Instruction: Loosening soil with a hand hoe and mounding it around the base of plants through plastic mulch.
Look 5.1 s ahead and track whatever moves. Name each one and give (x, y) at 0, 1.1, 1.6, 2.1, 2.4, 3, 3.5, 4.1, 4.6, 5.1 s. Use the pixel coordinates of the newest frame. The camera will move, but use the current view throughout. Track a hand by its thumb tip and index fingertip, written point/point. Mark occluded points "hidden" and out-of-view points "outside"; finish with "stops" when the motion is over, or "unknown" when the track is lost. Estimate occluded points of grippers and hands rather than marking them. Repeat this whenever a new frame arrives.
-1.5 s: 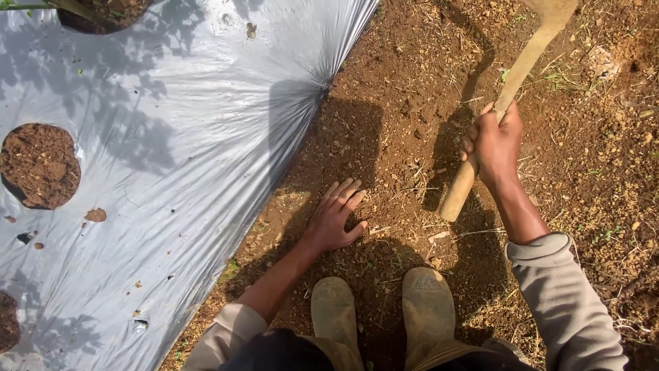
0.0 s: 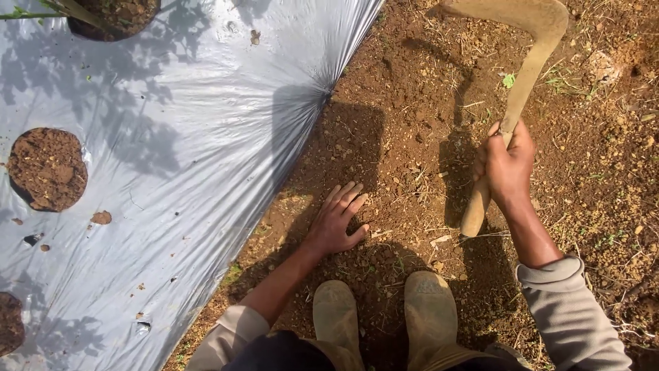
curved hand hoe with wooden handle: (513, 111) (524, 126) (489, 135) (455, 170) (536, 124) (468, 141) (499, 160) (478, 149) (472, 168) (471, 130)
right hand: (492, 140)/(492, 134) (501, 149)/(504, 142) (477, 164)/(479, 156) (452, 198)/(445, 187) (505, 144)/(509, 132) (456, 169)/(453, 162) (485, 191)/(483, 181) (478, 176)/(472, 170) (465, 192)/(459, 184) (465, 158)/(460, 150)

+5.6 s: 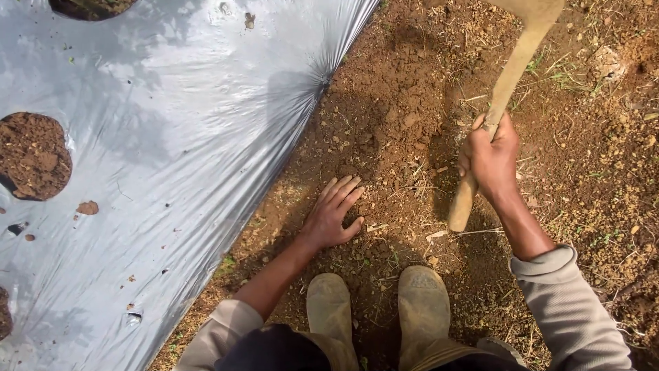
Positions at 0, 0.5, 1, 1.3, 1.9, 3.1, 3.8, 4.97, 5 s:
curved hand hoe with wooden handle: (499, 101) (536, 101) (555, 104) (472, 128) (480, 136) (485, 149) (507, 146) (495, 151) (495, 154)
right hand: (473, 133)/(476, 128) (506, 125)/(506, 119) (533, 130)/(531, 127) (469, 152)/(467, 152) (479, 160)/(476, 152) (474, 180)/(472, 178) (489, 178)/(489, 171) (482, 176)/(481, 175) (481, 178)/(479, 177)

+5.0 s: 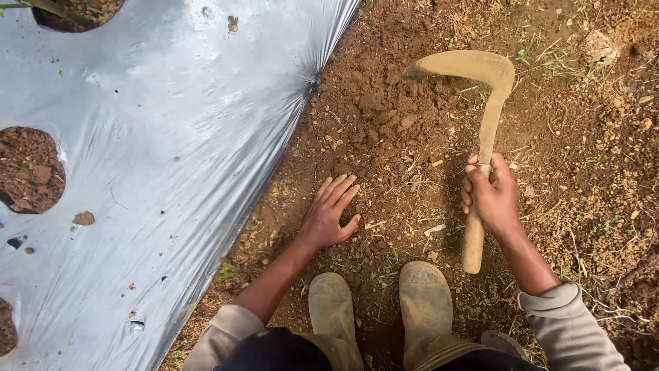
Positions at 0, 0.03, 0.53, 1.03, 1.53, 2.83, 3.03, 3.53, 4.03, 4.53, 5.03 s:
curved hand hoe with wooden handle: (487, 141) (488, 144) (587, 112) (552, 111) (537, 109) (467, 152) (494, 128) (514, 132) (496, 139) (475, 158) (481, 174)
right hand: (475, 167)/(474, 166) (475, 169)/(472, 168) (549, 122)/(557, 122) (518, 128)/(527, 120) (507, 126)/(514, 120) (455, 180)/(451, 176) (474, 155)/(475, 150) (490, 155)/(494, 151) (477, 164)/(480, 160) (458, 185)/(457, 179) (471, 200)/(471, 197)

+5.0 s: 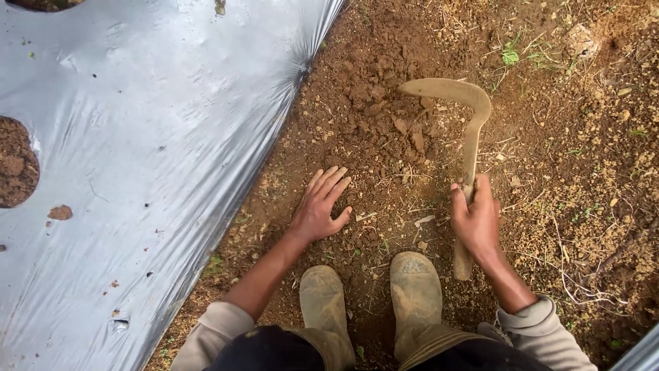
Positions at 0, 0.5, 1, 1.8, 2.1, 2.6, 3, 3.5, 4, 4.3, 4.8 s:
curved hand hoe with wooden handle: (470, 165) (531, 124) stops
handful of brown soil: hidden hidden (393, 108) (388, 76) (383, 75) (384, 111) (382, 149) (302, 163) (79, 143) outside outside
left hand: (350, 209)/(351, 181) (351, 207)/(350, 178) (393, 204)/(393, 167) (394, 109)/(370, 70) (390, 94)/(375, 62) (373, 108)/(374, 85) (372, 141)/(375, 120) (289, 152)/(294, 120) (69, 120)/(69, 77) outside outside
right hand: (461, 190)/(461, 187) (485, 157)/(522, 133) (418, 152)/(434, 119) (400, 82)/(410, 47) (392, 69)/(388, 46) (395, 104)/(381, 88) (396, 143)/(381, 125) (352, 133)/(334, 108) (208, 54)/(191, 31) outside outside

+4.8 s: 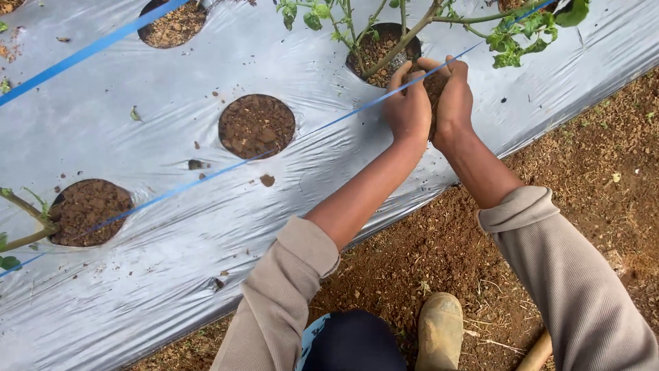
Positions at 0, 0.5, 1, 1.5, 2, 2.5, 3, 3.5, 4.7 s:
handful of brown soil: (433, 91) (422, 52) (384, 54) stops
left hand: (418, 75)/(414, 63) (444, 49)/(428, 13) (397, 122)/(402, 99) (378, 114)/(383, 91) (394, 119)/(381, 89) (396, 120)/(383, 85) (391, 114)/(373, 89) (383, 94)/(354, 54) (379, 90)/(365, 62)
right hand: (467, 66)/(448, 58) (452, 34)/(422, 16) (445, 95)/(439, 75) (392, 119)/(389, 85) (399, 93)/(394, 62) (403, 80)/(394, 64) (390, 80)/(368, 58) (390, 106)/(380, 78) (407, 75)/(401, 64)

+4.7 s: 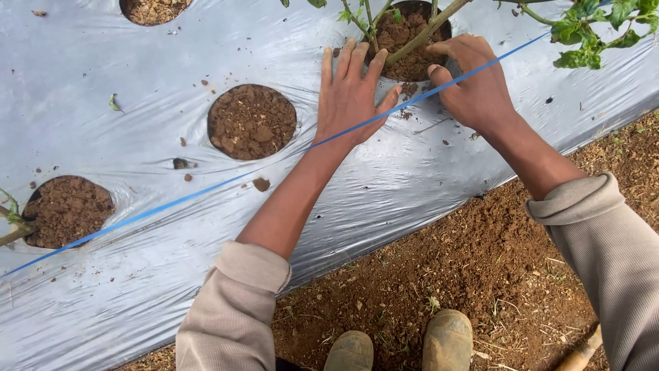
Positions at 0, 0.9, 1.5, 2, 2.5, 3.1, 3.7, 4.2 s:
left hand: (399, 86)/(383, 50) (400, 86)/(384, 52) (392, 84)/(381, 65) (403, 107)/(398, 74) (401, 99)/(390, 83) stops
right hand: (434, 68)/(428, 53) (418, 63)/(418, 50) (406, 105)/(405, 72) (413, 85)/(417, 57) (420, 82)/(418, 69) (414, 94)/(409, 69) (412, 70)/(387, 53) (417, 56)/(404, 49)

